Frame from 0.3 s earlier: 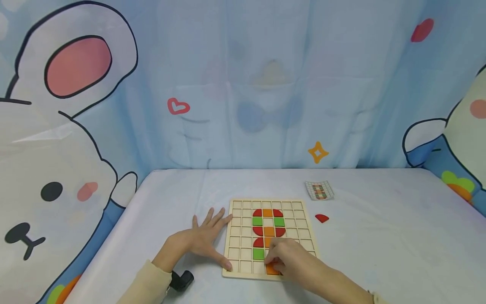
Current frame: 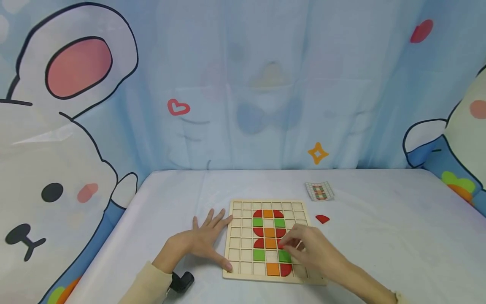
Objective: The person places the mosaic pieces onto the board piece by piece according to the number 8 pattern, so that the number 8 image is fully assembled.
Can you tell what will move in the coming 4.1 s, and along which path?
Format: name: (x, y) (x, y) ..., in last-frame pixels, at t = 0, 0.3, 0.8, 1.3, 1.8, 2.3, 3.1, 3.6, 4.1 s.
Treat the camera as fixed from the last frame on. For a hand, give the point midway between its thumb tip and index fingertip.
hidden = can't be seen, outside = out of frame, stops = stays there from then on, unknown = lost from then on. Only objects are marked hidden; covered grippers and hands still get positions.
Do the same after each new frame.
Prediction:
red quarter-circle mosaic piece: (322, 219) (322, 219) (322, 217) (323, 217) (321, 220) (289, 233) (258, 267) stops
right hand: (293, 246) (322, 222) (332, 217) (332, 218) (327, 222) (297, 233) (266, 260) stops

